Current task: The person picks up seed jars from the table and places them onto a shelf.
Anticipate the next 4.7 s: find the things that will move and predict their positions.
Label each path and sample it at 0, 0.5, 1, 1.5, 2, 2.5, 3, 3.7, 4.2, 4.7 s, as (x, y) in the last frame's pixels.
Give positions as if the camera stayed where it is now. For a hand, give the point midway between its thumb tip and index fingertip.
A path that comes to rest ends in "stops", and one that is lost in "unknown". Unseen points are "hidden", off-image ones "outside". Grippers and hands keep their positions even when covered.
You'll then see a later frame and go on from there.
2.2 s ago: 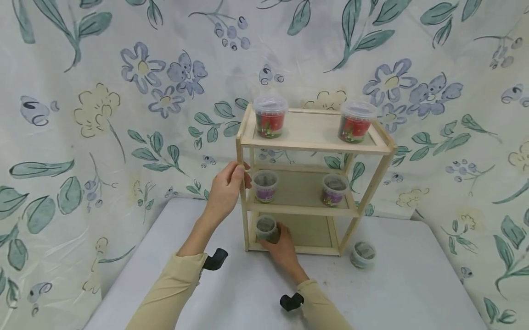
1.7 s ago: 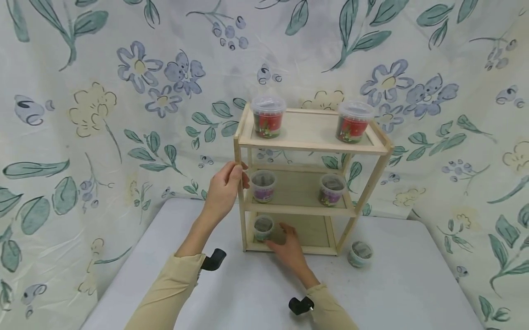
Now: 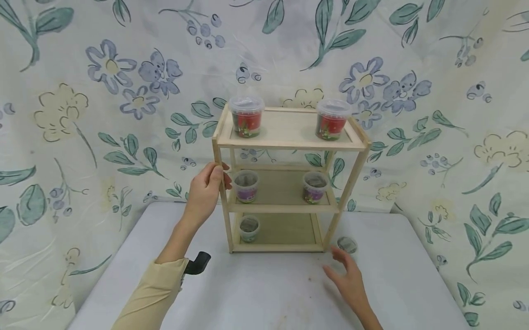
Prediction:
small clear seed jar with green label: (345, 247) (345, 247) (345, 247) (346, 250) (346, 249) (346, 249) (347, 251) (353, 254) (348, 256) (329, 254)
right hand: (315, 255) (342, 256) (341, 251) (333, 246) (330, 245) (330, 246) (332, 247) (336, 250) (331, 251) (314, 251)

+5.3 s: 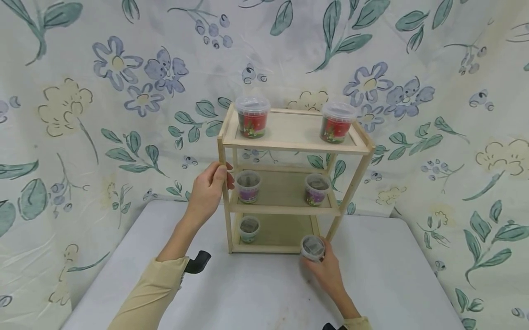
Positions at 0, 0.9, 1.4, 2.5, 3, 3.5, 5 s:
small clear seed jar with green label: (312, 249) (306, 234) stops
right hand: (297, 245) (291, 232) (291, 229) (291, 229) (292, 230) (292, 229) (296, 224)

